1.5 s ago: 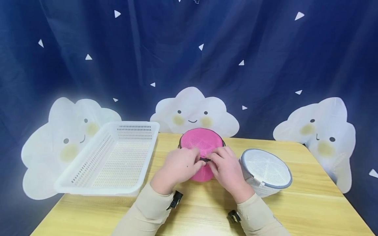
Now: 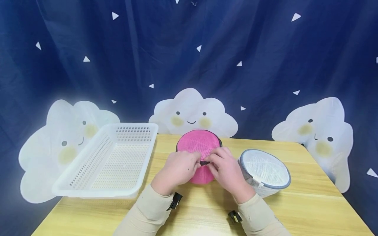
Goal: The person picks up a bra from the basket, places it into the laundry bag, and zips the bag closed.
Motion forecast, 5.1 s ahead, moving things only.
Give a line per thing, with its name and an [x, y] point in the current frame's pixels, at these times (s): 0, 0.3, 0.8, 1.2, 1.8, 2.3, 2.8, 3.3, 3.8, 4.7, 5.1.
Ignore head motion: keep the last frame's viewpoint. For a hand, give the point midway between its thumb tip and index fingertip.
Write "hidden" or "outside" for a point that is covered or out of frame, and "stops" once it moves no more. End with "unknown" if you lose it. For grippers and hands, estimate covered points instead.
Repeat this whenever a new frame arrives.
left hand: [198, 165] [195, 165] [189, 163] [191, 164] [197, 165] [199, 166] [196, 166] [190, 163] [189, 163] [198, 166] [200, 168]

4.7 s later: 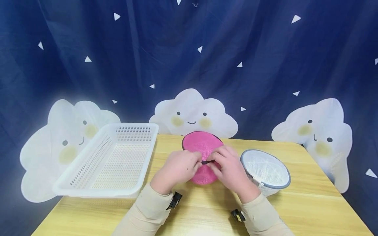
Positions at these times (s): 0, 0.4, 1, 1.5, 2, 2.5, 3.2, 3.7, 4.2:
left hand: [198, 166] [200, 167] [199, 168] [198, 168] [197, 168] [195, 168] [191, 166] [192, 166] [197, 169]

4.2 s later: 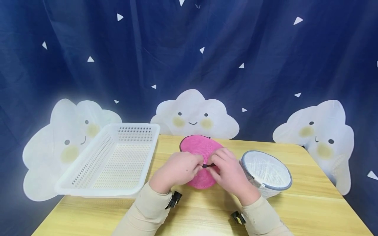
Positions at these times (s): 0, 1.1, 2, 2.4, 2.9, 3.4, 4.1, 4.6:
left hand: [199, 169] [198, 170] [195, 168] [192, 166] [191, 165] [196, 168] stops

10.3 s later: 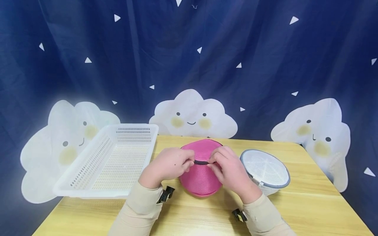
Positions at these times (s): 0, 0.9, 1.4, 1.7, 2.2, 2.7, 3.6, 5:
left hand: [190, 165] [197, 170] [196, 168] [195, 168] [191, 166] [189, 165] [197, 169] [189, 165]

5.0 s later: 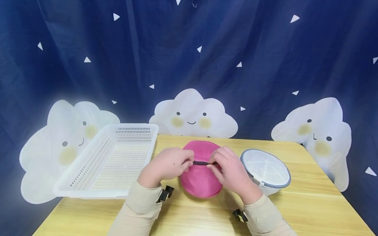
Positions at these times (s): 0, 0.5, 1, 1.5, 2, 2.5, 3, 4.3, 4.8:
left hand: [190, 165] [196, 168] [195, 169] [195, 169] [198, 170] [197, 170] [196, 170] [194, 169] [198, 169]
right hand: [208, 165] [206, 167] [203, 168] [204, 169] [203, 169] [202, 170] [203, 170] [209, 166] [205, 168]

